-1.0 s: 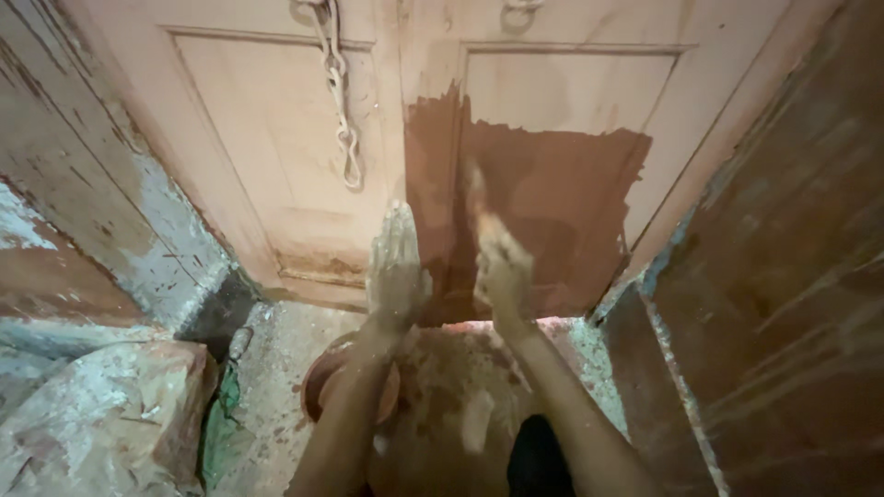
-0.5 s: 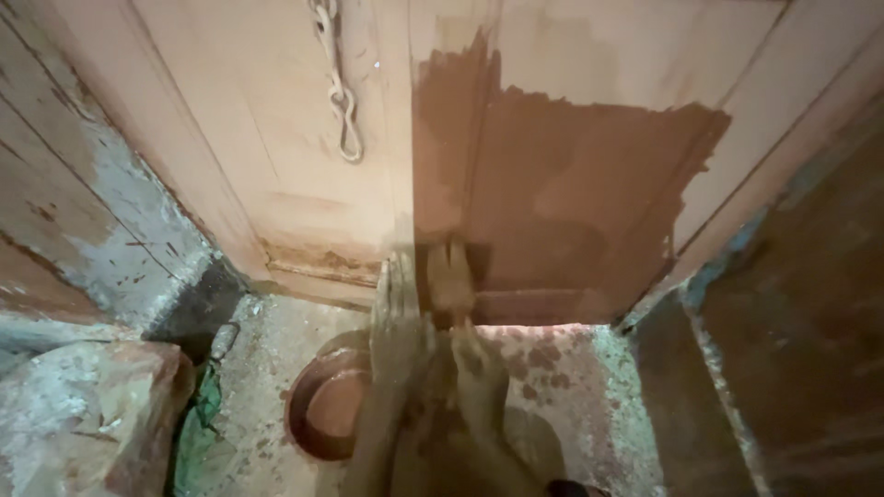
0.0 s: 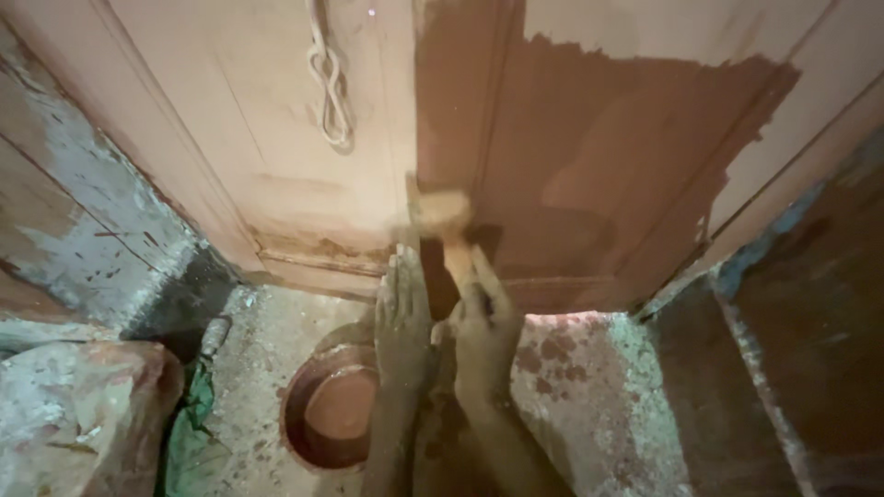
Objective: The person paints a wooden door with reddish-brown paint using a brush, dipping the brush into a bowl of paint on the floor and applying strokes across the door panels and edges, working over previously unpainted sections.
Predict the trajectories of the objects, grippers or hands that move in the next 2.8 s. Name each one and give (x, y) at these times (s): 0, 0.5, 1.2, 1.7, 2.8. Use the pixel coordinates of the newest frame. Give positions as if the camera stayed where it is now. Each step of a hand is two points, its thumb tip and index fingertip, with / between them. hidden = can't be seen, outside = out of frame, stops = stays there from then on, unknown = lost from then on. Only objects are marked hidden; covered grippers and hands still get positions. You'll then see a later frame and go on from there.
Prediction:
wooden-handled paintbrush: (447, 232) (449, 259) (636, 272) (422, 284) (450, 298)
left hand: (435, 313)/(409, 269) (431, 325)/(400, 275) (472, 321)/(439, 267) (425, 322)/(393, 275) (442, 339)/(417, 289)
right hand: (469, 294)/(478, 263) (440, 320)/(453, 302) (615, 319)/(640, 293) (434, 350)/(450, 313) (455, 350)/(467, 318)

